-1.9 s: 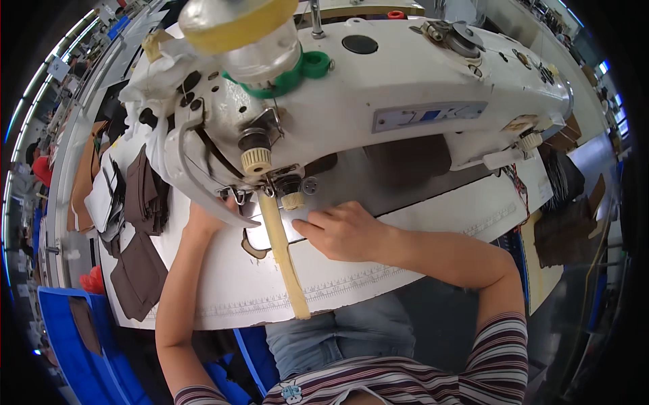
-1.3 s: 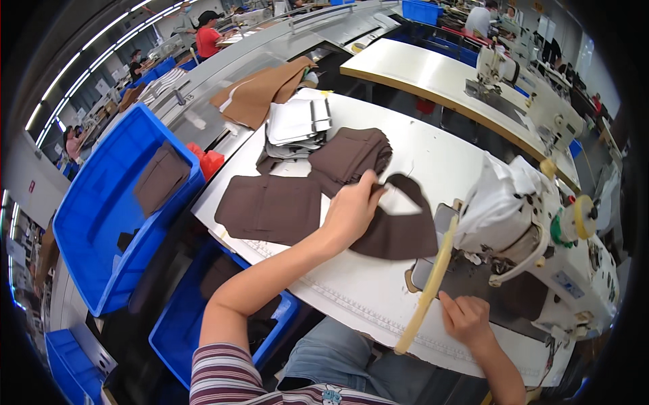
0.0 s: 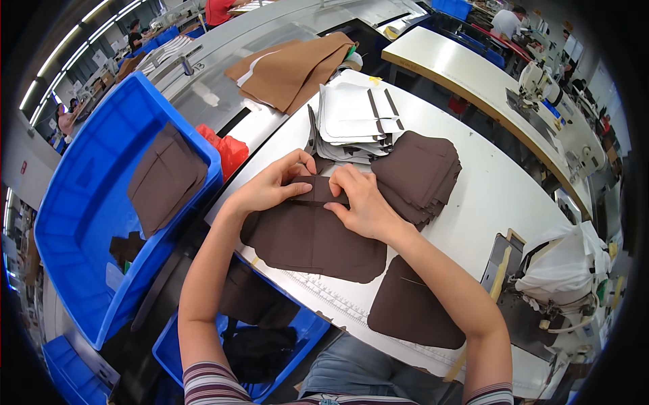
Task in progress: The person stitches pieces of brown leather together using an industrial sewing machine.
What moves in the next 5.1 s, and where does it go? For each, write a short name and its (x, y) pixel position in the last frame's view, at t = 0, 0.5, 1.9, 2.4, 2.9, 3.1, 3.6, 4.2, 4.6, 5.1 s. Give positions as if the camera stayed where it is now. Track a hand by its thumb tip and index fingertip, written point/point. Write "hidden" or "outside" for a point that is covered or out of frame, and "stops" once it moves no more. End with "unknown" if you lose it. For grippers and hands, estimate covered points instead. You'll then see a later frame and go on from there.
stitched brown leather panel: (413, 307) (413, 307) (413, 307) (413, 307) (413, 307) (413, 307) (413, 307) (413, 307) (413, 307) (397, 285)
stitched brown leather panel: (314, 231) (312, 234) (316, 232) (316, 233) (315, 233) (315, 234) (317, 231) (315, 233) (335, 234) (335, 234)
left hand: (310, 192)/(311, 176) (310, 219)/(313, 193) (316, 208)/(318, 194) (319, 211)/(321, 200) (319, 209)/(319, 199) (318, 207)/(317, 201) (308, 207)/(310, 207) (307, 208)/(306, 214) (337, 228)/(336, 227) (396, 267)/(393, 236)
right hand: (329, 206)/(339, 192) (324, 214)/(333, 193) (334, 201)/(341, 195) (336, 203)/(342, 198) (334, 209)/(338, 203) (334, 211)/(337, 205) (342, 213)/(346, 202) (341, 222)/(349, 212) (367, 240)/(374, 233) (466, 326)/(469, 323)

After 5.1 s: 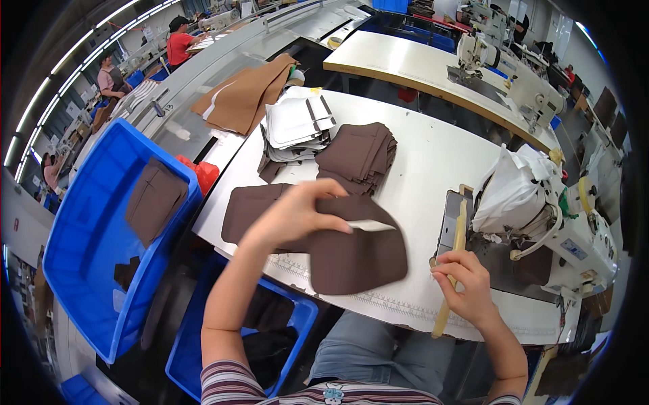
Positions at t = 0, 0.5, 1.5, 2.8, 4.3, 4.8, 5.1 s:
stitched brown leather panel: (357, 248) (290, 215) stops
brown leather half panel: hidden hidden (528, 257) (532, 261) (485, 289) (469, 312) (474, 301)
left hand: (348, 230)/(342, 207) (369, 269)/(379, 242) (493, 306)/(495, 307) (497, 281)/(499, 285) (484, 277)/(489, 250) (468, 262)/(466, 258) (426, 208)/(430, 203)
right hand: (436, 275)/(438, 270) (530, 268)/(534, 257) (518, 273)/(521, 267) (513, 253)/(523, 242) (462, 320)/(468, 319) (478, 279)/(484, 266) (479, 273)/(478, 265)

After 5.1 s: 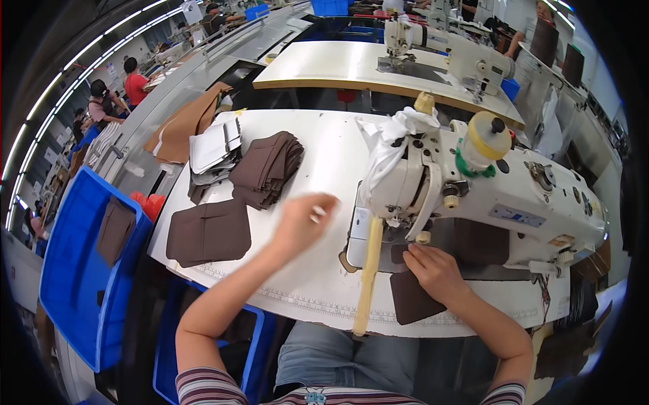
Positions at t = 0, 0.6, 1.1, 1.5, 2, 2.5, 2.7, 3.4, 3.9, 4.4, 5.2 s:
brown leather half panel: (413, 296) (408, 295) (407, 290) (402, 291) (399, 292) (399, 293) (398, 293) (398, 292) (401, 292) (401, 293) (402, 284)
notched brown leather half panel: (266, 165) (267, 166) (340, 278) (339, 283) (350, 279) (350, 281) (350, 280) (349, 279) (349, 275) (349, 278) (351, 271)
left hand: (330, 207)/(334, 201) (256, 156)/(255, 153) (354, 261)/(353, 251) (350, 243)/(358, 234) (350, 253)/(361, 239) (364, 251)/(372, 240) (362, 249)/(371, 238) (363, 250)/(372, 239) (364, 240)/(369, 233) (363, 249)/(370, 242) (363, 246)/(375, 237)
right hand: (414, 265)/(410, 256) (402, 263)/(395, 251) (404, 257)/(400, 245) (394, 258)/(390, 243) (391, 255)/(388, 243) (394, 258)/(399, 260) (394, 259)/(399, 260) (395, 254)/(393, 245) (395, 256)/(395, 253) (397, 260)/(401, 262) (394, 251)/(391, 244)

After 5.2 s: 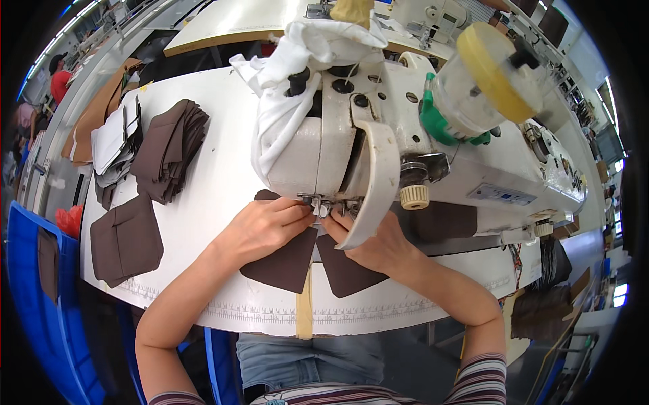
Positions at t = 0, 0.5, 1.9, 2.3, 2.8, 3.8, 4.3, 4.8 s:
brown leather half panel: (350, 268) (345, 256) (327, 244) (325, 246) (323, 246) (350, 225) (351, 222) (338, 218)
notched brown leather half panel: (283, 262) (282, 250) (281, 218) (273, 217) (272, 212) (283, 215) (283, 212) (279, 200)
left hand: (295, 227)/(309, 215) (289, 215)/(299, 206) (273, 244)/(294, 223) (285, 247)/(304, 222) (296, 239)/(307, 223) (300, 259)/(308, 249) (300, 259)/(308, 251) (290, 251)/(305, 240)
right hand: (334, 228)/(330, 220) (349, 264)/(335, 245) (336, 236)/(327, 217) (338, 239)/(332, 223) (338, 237)/(332, 218) (334, 263)/(332, 256) (332, 265)/(326, 255) (333, 246)/(328, 245)

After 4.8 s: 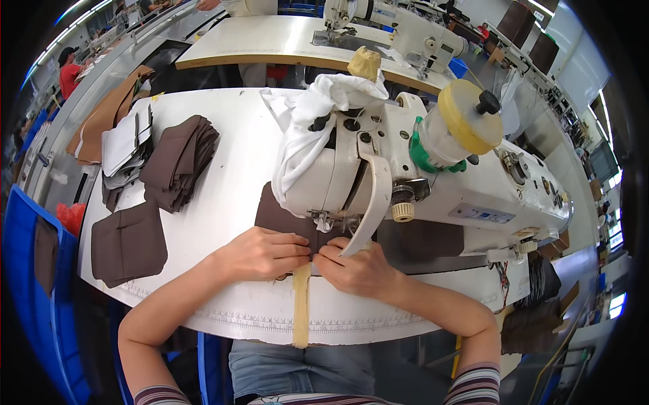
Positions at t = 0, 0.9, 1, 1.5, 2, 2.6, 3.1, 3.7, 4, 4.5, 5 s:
brown leather half panel: (335, 237) hidden hidden hidden hidden (169, 215) (146, 240) stops
notched brown leather half panel: (280, 218) (265, 184) (261, 195) hidden hidden (127, 228) (108, 245) stops
brown leather half panel: hidden hidden (434, 240) (424, 241) (425, 241) (389, 272) (356, 296) (364, 292) (360, 287) (330, 313) (333, 313)
notched brown leather half panel: hidden hidden hidden hidden hidden (183, 150) (184, 154) (259, 269) (262, 287) (252, 277) (256, 278)
notched brown leather half panel: hidden hidden hidden hidden hidden hidden hidden (216, 215) (222, 224) (221, 235) (185, 166)
left hand: (290, 264)/(304, 255) (287, 232)/(302, 226) (287, 230)/(301, 226) (270, 226)/(276, 218) (299, 171)/(298, 161) (104, 210)/(95, 196) (183, 167)/(180, 158) (250, 256)/(268, 235) (274, 255)/(266, 234) (240, 221)/(234, 210) (177, 142)/(168, 116)
right hand: (329, 262)/(325, 260) (333, 250)/(326, 239) (337, 261)/(330, 250) (425, 249)/(433, 236) (428, 253)/(428, 237) (432, 272)/(423, 253) (362, 258)/(368, 242) (373, 262)/(363, 244) (362, 257)/(355, 242) (299, 294)/(295, 289) (316, 282)/(310, 274)

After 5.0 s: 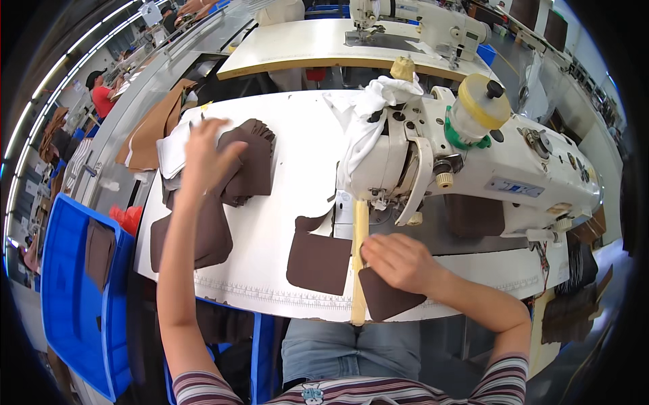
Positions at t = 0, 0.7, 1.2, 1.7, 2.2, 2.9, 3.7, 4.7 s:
brown leather half panel: (388, 294) (397, 277) (396, 276) (394, 278) (395, 279) (397, 274) (397, 275) (398, 270)
notched brown leather half panel: (318, 261) (337, 259) (342, 263) stops
left hand: (239, 143)/(228, 120) (342, 234)/(355, 215) (350, 235)/(356, 226) (355, 230)/(361, 220) (353, 230)/(360, 220) (355, 227)/(362, 218) (354, 232)/(362, 224) (352, 221)/(358, 214)
right hand: (373, 264)/(368, 256) (387, 232)/(379, 223) (386, 233)/(381, 228) (386, 234)/(387, 235) (387, 236)/(386, 236) (388, 231)/(381, 222) (388, 236)/(392, 238) (390, 236)/(391, 236)

